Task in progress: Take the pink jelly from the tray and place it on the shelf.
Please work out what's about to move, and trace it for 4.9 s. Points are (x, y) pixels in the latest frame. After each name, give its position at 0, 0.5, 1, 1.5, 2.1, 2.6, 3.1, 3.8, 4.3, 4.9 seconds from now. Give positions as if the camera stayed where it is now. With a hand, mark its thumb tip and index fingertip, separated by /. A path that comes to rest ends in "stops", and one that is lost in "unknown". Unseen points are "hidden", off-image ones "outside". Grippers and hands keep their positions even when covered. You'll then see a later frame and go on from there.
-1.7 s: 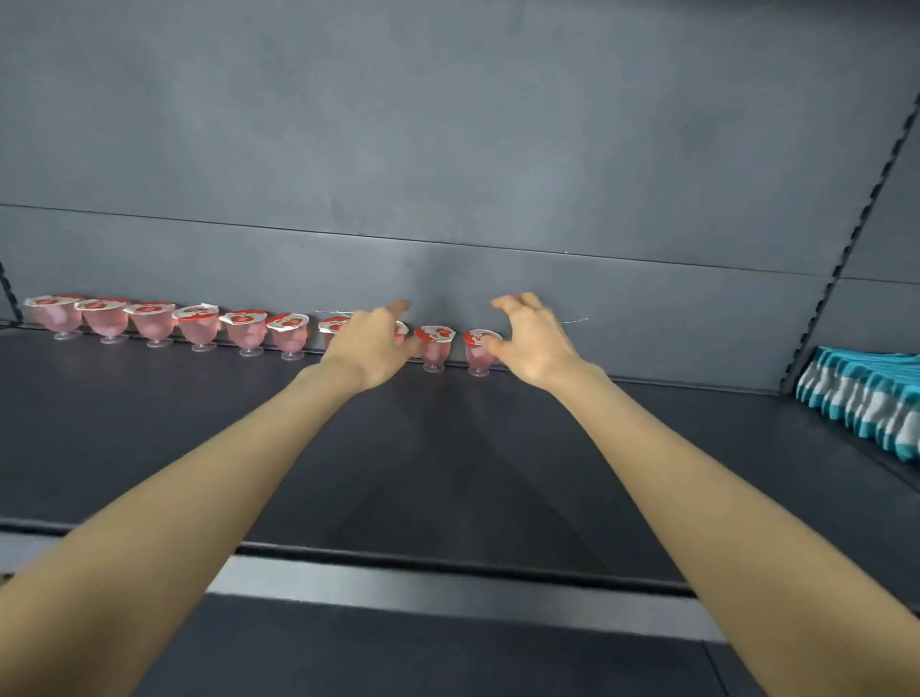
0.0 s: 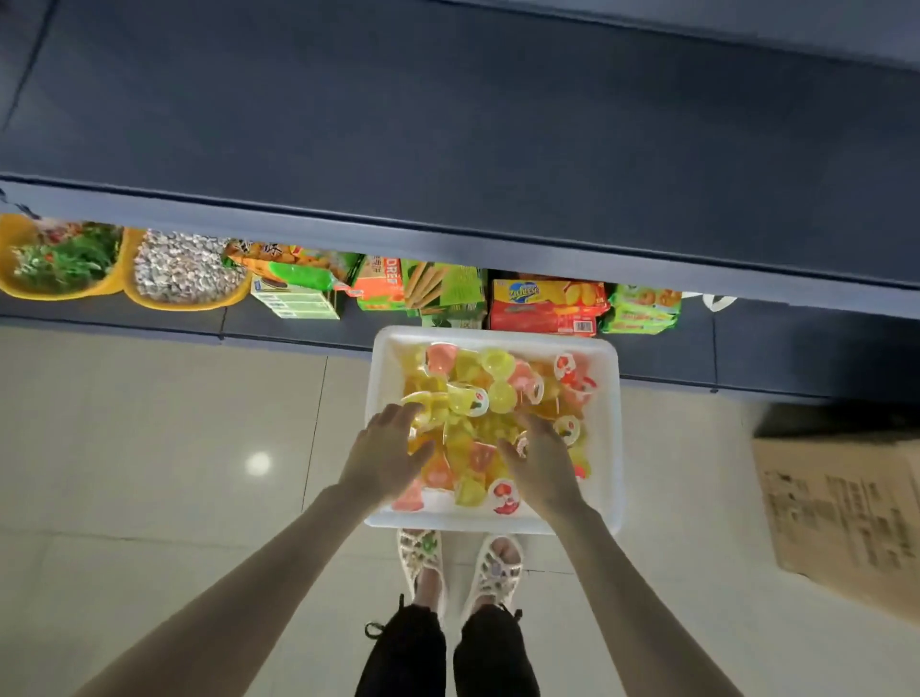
pink jelly cup: (440, 473) (438, 468) (441, 472) (528, 457) hidden hidden hidden hidden hidden hidden
pink jelly cup: (482, 457) (487, 456) (484, 457) (581, 453) hidden hidden hidden hidden hidden hidden
left hand: (431, 435)/(422, 401) (459, 475)/(442, 451) (458, 471)/(443, 459) (532, 453)/(521, 433) unknown
right hand: (497, 437)/(509, 414) (473, 453)/(497, 441) (470, 450)/(495, 445) (581, 454)/(581, 439) unknown

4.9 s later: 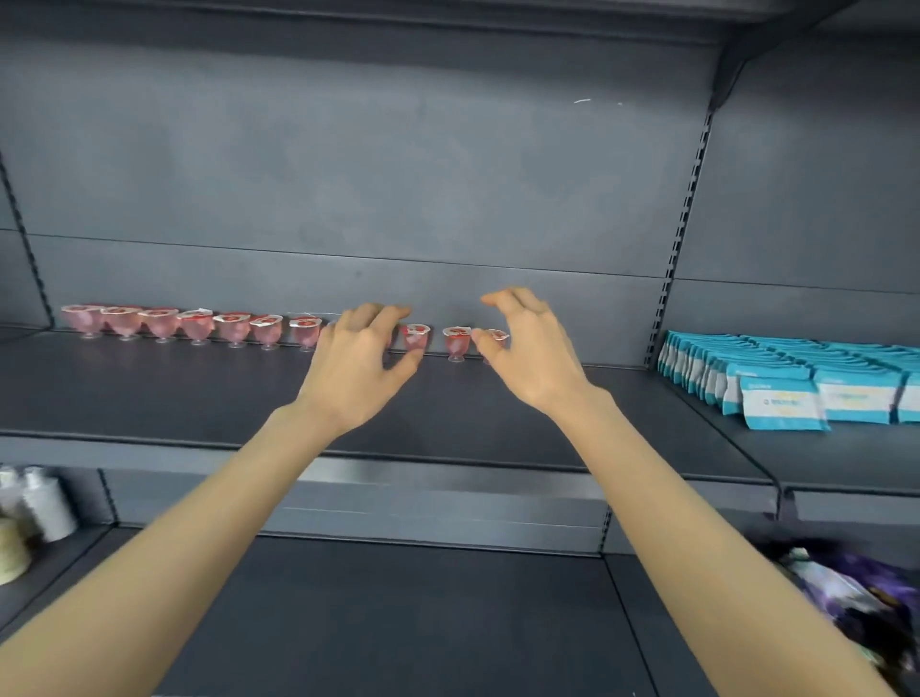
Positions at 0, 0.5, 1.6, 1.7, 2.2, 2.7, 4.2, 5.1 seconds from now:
pink jelly cup: hidden hidden outside outside outside outside (544, 403) (534, 347)
pink jelly cup: outside outside outside outside outside outside (607, 410) (575, 351)
left hand: (416, 349)/(405, 310) (304, 577)/(292, 516) outside outside outside outside (555, 394)/(538, 380) (539, 350)/(531, 337)
right hand: (479, 323)/(484, 294) (387, 532)/(395, 485) outside outside outside outside (600, 408)/(608, 390) (576, 353)/(578, 341)

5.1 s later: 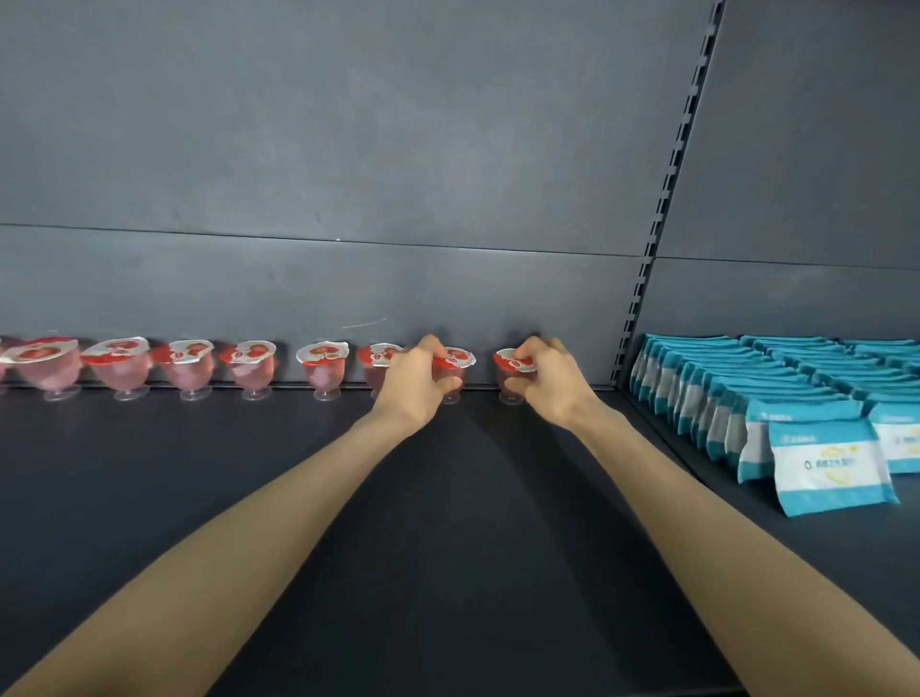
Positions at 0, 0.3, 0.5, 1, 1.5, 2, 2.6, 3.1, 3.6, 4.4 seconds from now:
left hand: (456, 378)/(443, 356) (463, 375)/(445, 358) (465, 376)/(449, 357) (444, 348)/(436, 300) unknown
right hand: (513, 379)/(517, 357) (505, 375)/(513, 353) (502, 379)/(512, 355) (526, 346)/(535, 295) outside/(329, 608) outside outside outside outside outside

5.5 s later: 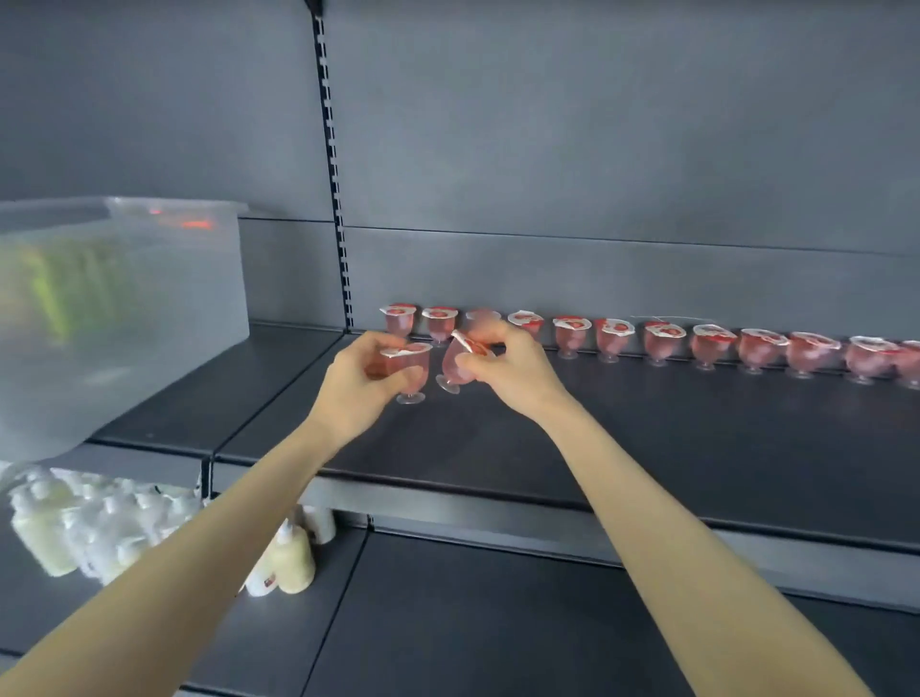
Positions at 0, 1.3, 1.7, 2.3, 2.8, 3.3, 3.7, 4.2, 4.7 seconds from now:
pink jelly cup: (408, 369) (397, 344) stops
pink jelly cup: (464, 359) hidden (436, 345) stops
left hand: (417, 377)/(408, 349) (521, 370)/(522, 324) (821, 696)/(755, 600) outside outside outside outside outside outside
right hand: (461, 362)/(458, 347) (587, 367)/(590, 336) (865, 640)/(840, 572) outside outside outside outside outside outside

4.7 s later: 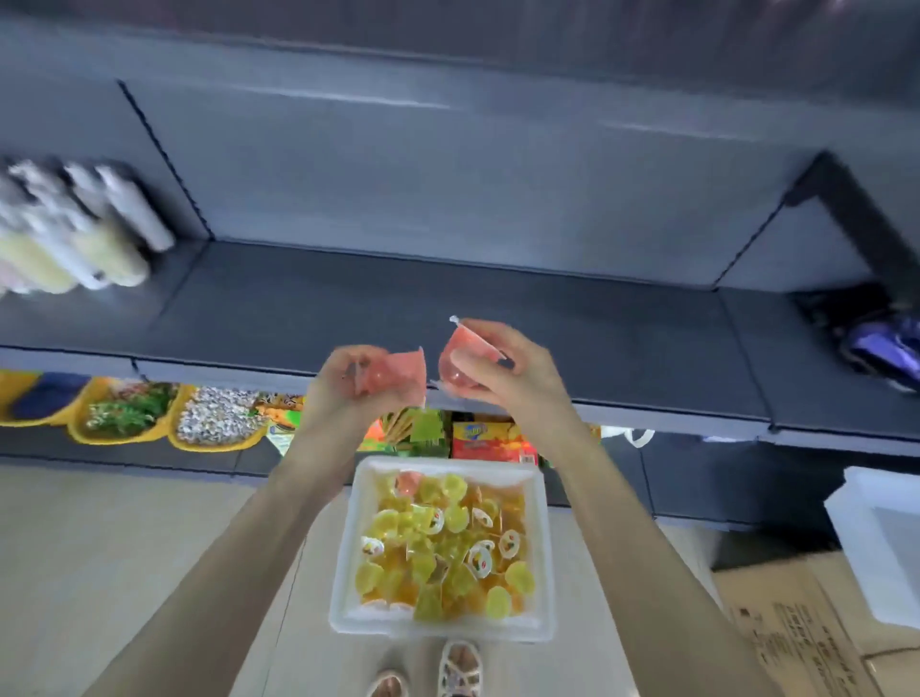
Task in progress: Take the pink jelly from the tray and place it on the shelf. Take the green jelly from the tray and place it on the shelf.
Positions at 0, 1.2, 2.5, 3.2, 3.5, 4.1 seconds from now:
pink jelly cup: (394, 375) outside outside hidden hidden hidden
pink jelly cup: (469, 361) outside outside hidden hidden hidden
left hand: (427, 396)/(394, 355) outside outside (426, 408)/(422, 377) (418, 510)/(415, 486) (419, 508)/(400, 496)
right hand: (457, 360)/(454, 330) outside outside (492, 398)/(496, 372) (479, 487)/(484, 472) (450, 523)/(463, 510)

